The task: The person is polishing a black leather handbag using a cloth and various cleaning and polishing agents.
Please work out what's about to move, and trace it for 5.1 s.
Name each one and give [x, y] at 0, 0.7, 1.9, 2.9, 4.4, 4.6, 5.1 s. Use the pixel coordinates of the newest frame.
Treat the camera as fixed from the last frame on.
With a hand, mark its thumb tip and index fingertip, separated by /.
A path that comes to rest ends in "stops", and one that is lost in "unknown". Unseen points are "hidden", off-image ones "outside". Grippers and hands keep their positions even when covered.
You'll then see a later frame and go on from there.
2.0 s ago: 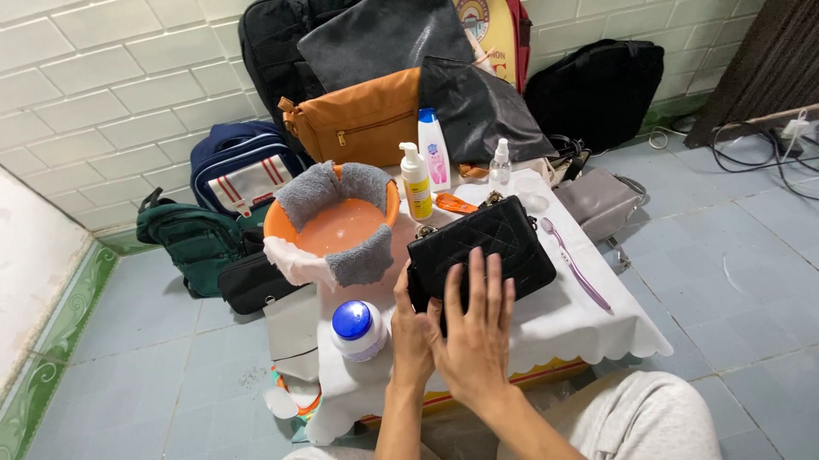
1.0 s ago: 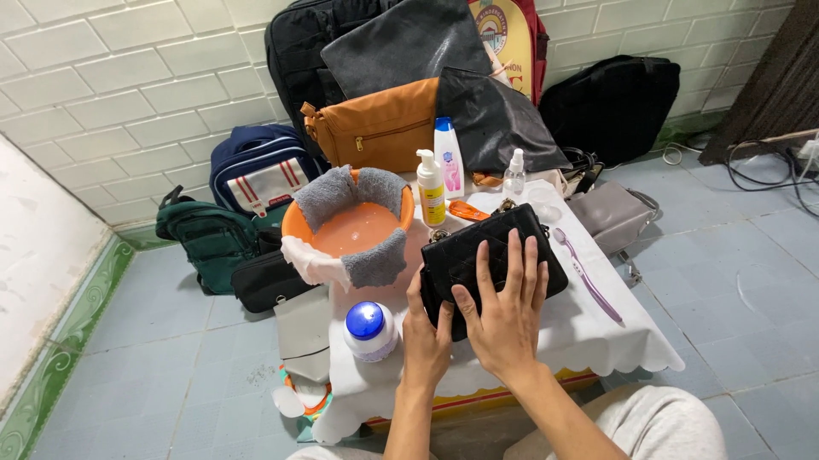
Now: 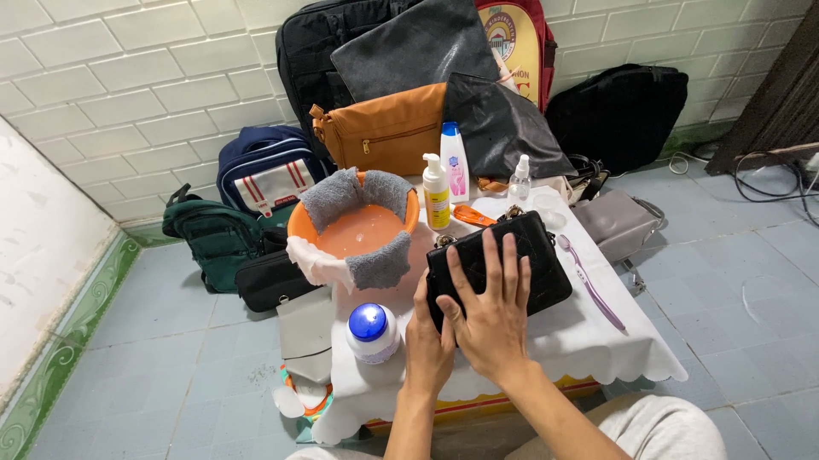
right hand: [437, 302]/[448, 250] [442, 315]/[443, 270] [443, 344]/[455, 295] [464, 323]/[492, 281] [505, 273]/[518, 234] [455, 311]/[458, 268] [458, 288]/[472, 243]

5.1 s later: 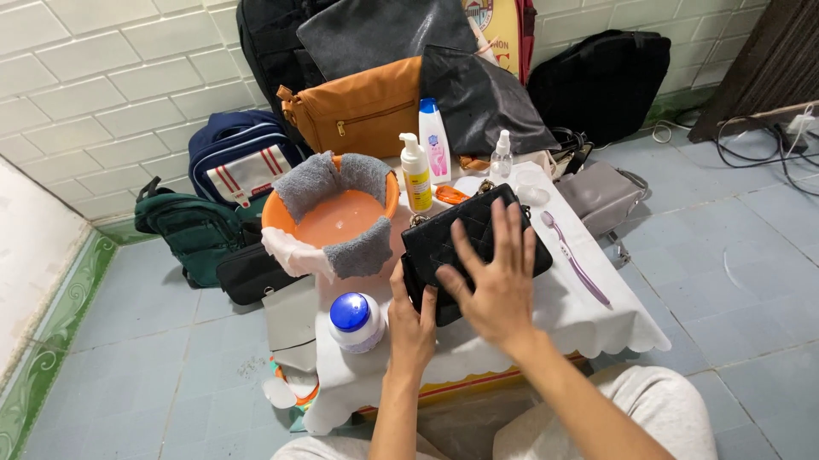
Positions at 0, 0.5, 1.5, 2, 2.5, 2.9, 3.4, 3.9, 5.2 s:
right hand: [439, 270]/[450, 223] [469, 253]/[483, 210] [412, 307]/[412, 260] [453, 252]/[473, 213] [472, 266]/[488, 229] [415, 287]/[428, 241] [406, 304]/[419, 260] [425, 281]/[440, 240] [520, 242]/[535, 243]

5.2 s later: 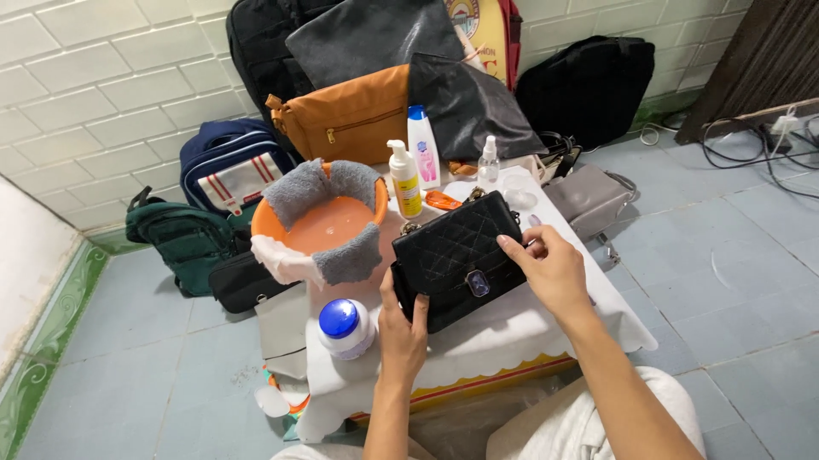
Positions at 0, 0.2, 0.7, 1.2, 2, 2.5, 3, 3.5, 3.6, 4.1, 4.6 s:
black quilted leather handbag: [461, 259] [463, 261] [465, 263] [464, 265] [479, 266] [477, 270] [481, 274] [483, 296] [489, 300] [481, 305] [482, 313]
left hand: [422, 296]/[397, 267] [424, 298]/[399, 267] [424, 301]/[399, 264] [434, 299]/[401, 267] [447, 282]/[420, 219] [416, 271]/[433, 226] [436, 233]/[432, 224] [398, 230]/[423, 254] [403, 245]/[428, 254] [394, 265]/[424, 285] [400, 280]/[430, 296]
right hand: [504, 245]/[520, 246] [504, 240]/[516, 275] [511, 245]/[513, 262] [492, 259]/[497, 287] [507, 250]/[522, 281] [494, 225]/[514, 202] [587, 172]/[594, 123] [460, 284]/[459, 226] [433, 304]/[429, 241] [440, 282]/[443, 223] [451, 250]/[468, 194]

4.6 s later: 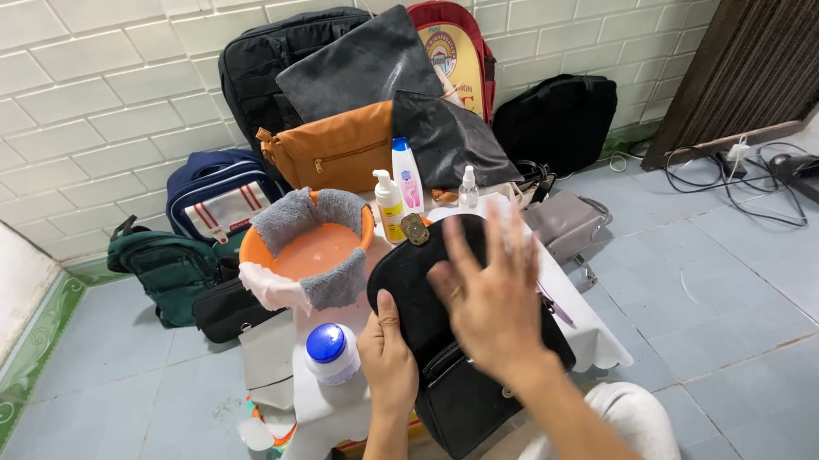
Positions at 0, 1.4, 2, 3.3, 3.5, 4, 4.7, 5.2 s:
black quilted leather handbag: [463, 332] [446, 331] [446, 316] [444, 302] [447, 304] [448, 282] [441, 278] [445, 290]
left hand: [384, 302]/[414, 316] [347, 302]/[394, 305] [348, 299]/[380, 323] [340, 281]/[380, 269] [355, 277]/[394, 282] [354, 255]/[395, 269] [379, 244]/[400, 259] [398, 267]/[390, 257]
right hand: [432, 271]/[447, 218] [413, 324]/[406, 267] [382, 345]/[366, 299] [389, 329]/[371, 287] [383, 298]/[371, 249] [397, 328]/[387, 275] [462, 276]/[493, 238] [476, 291]/[509, 230]

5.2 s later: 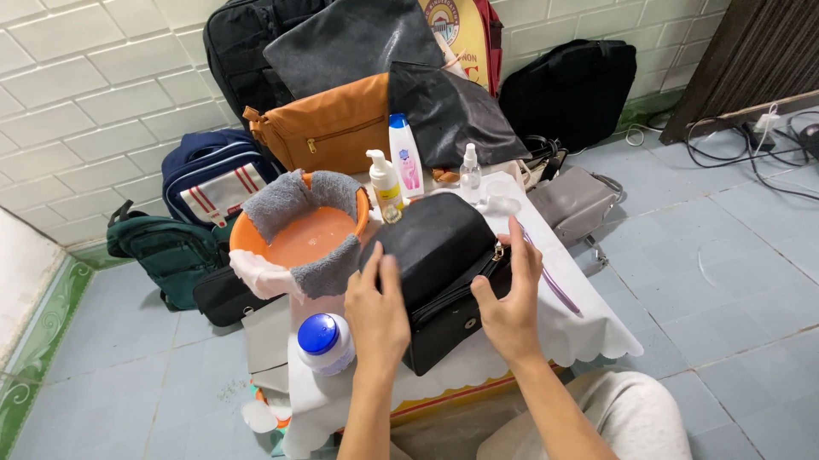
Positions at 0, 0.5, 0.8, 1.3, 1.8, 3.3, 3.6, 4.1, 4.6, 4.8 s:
black quilted leather handbag: [442, 281] [444, 282] [437, 282] [435, 281] [424, 289] [425, 280] [424, 278] [413, 276] [417, 276] [419, 273]
left hand: [391, 258]/[384, 245] [470, 313]/[378, 269] [462, 316]/[372, 265] [435, 315]/[369, 262] [453, 319]/[364, 268] [458, 312]/[368, 263] [456, 313]/[373, 259] [451, 311]/[334, 256] [441, 312]/[326, 274] [440, 318]/[329, 273]
right hand: [475, 282]/[511, 217] [490, 278]/[471, 228] [442, 308]/[412, 289] [419, 330]/[421, 288] [422, 246]/[480, 228] [398, 220]/[401, 203] [399, 214]/[403, 203] [393, 232]/[386, 213] [371, 244]/[359, 218] [368, 286]/[346, 259]

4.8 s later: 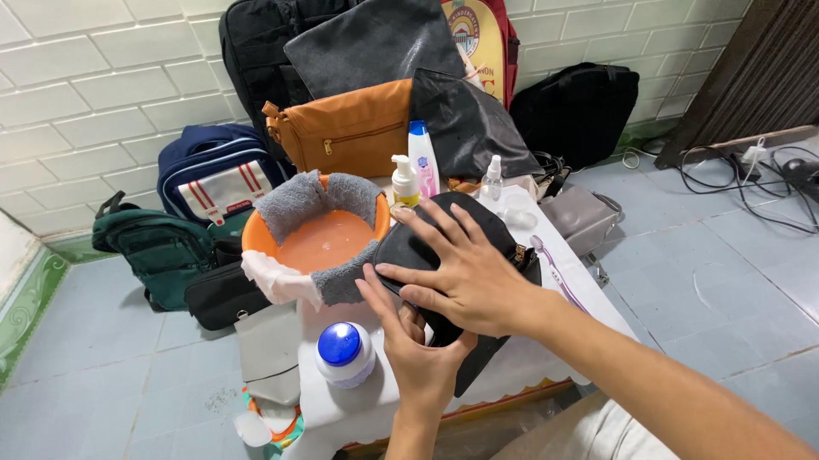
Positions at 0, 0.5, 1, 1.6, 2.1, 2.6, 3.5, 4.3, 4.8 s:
black quilted leather handbag: [454, 284] [458, 277] [451, 278] [458, 280] [461, 285] [460, 287] [451, 296] [461, 290] [477, 305]
left hand: [473, 332]/[361, 280] [474, 331]/[371, 280] [479, 331]/[371, 281] [473, 333]/[387, 273] [481, 342]/[475, 302] [484, 345]/[479, 314] [455, 353]/[450, 333] [477, 343]/[470, 317] [468, 349]/[462, 324]
right hand: [407, 296]/[381, 266] [423, 307]/[391, 278] [444, 307]/[415, 276] [465, 262]/[453, 226] [486, 251]/[475, 220] [493, 235]/[480, 212] [435, 298]/[419, 267] [424, 234]/[427, 224] [443, 265]/[449, 237]

